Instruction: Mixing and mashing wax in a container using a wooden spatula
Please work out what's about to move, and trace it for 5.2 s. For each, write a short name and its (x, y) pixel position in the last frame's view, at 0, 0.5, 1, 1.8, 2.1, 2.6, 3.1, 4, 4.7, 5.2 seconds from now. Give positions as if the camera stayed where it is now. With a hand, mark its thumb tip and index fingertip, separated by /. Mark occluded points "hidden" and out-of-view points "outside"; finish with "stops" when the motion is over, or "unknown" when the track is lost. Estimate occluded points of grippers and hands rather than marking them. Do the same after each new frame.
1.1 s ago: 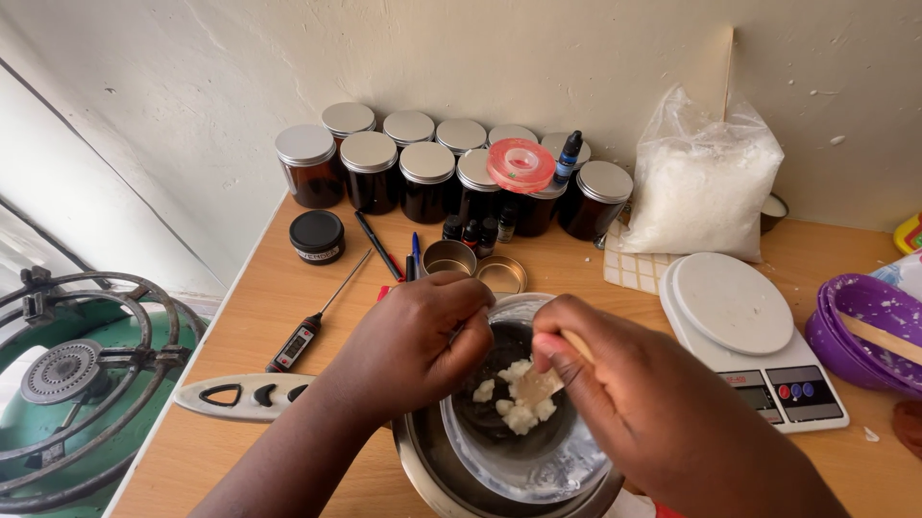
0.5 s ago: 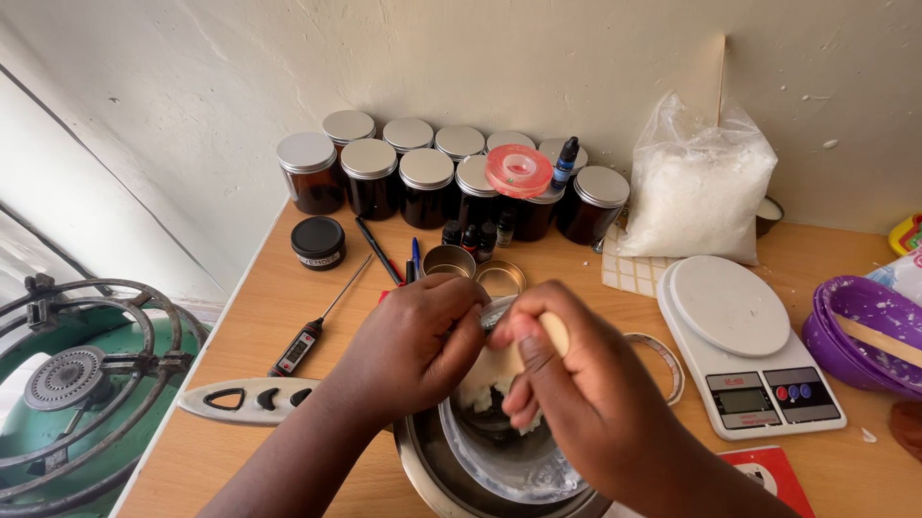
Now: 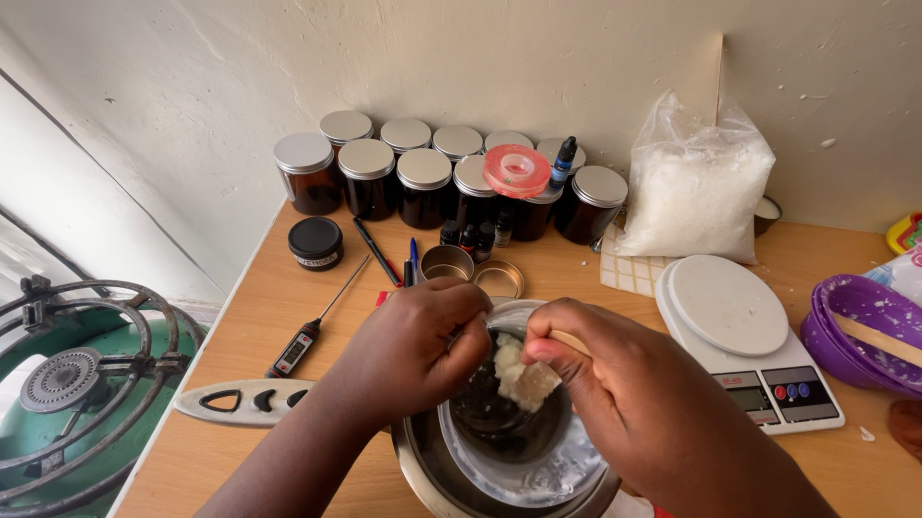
wooden spatula: (550, 363) (526, 345) (509, 380) (590, 298) (644, 282) (740, 266) (724, 308) (742, 273) (623, 277) (743, 257)
left hand: (478, 323)/(475, 336) (475, 316)/(477, 331) (471, 317)/(463, 336) (471, 310)/(470, 327) (470, 316)/(470, 330) (471, 328)/(471, 341) (470, 316)/(472, 331) (466, 317)/(469, 331) (470, 316)/(467, 333) (464, 305)/(458, 327)
right hand: (537, 350)/(536, 362) (537, 323)/(521, 331) (514, 337)/(504, 370) (644, 228)/(614, 231) (692, 208)/(674, 217) (849, 166)/(815, 184) (894, 264)/(801, 272) (899, 205)/(868, 194) (664, 191)/(665, 210) (904, 159)/(862, 161)

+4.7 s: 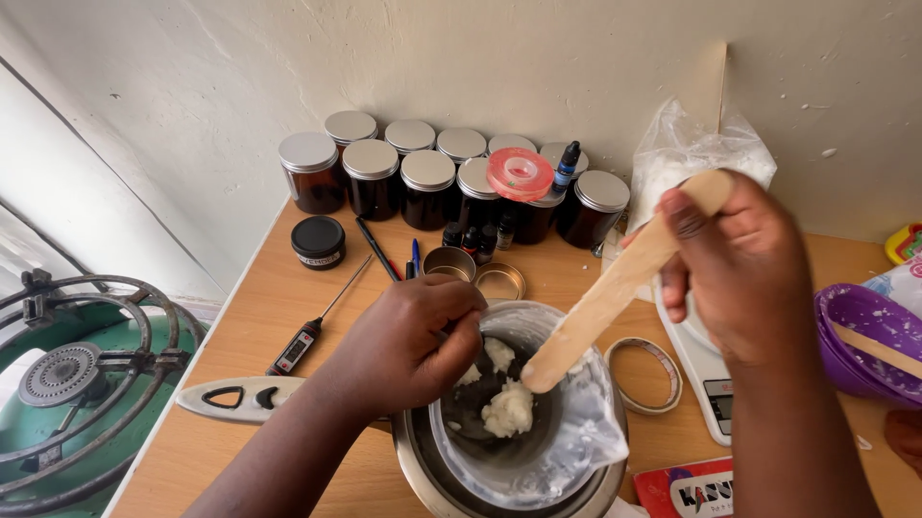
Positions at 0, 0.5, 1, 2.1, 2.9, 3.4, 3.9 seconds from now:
wooden spatula: (627, 281) (746, 263) (739, 295) (537, 363) (594, 363) (552, 355) (527, 379)
clear plastic measuring jug: (526, 406) (524, 396) (527, 380) (526, 402) (526, 410) (523, 408) (519, 407)
left hand: (474, 317)/(470, 333) (468, 305)/(461, 328) (460, 299)/(436, 321) (474, 313)/(473, 328) (479, 328)/(465, 342) (480, 317)/(476, 332) (464, 312)/(459, 329)
right hand: (669, 196)/(669, 215) (908, 170)/(865, 171) (840, 234)/(800, 226) (558, 366)/(541, 356) (613, 335)/(601, 336) (522, 362)/(528, 365) (517, 372)/(519, 379)

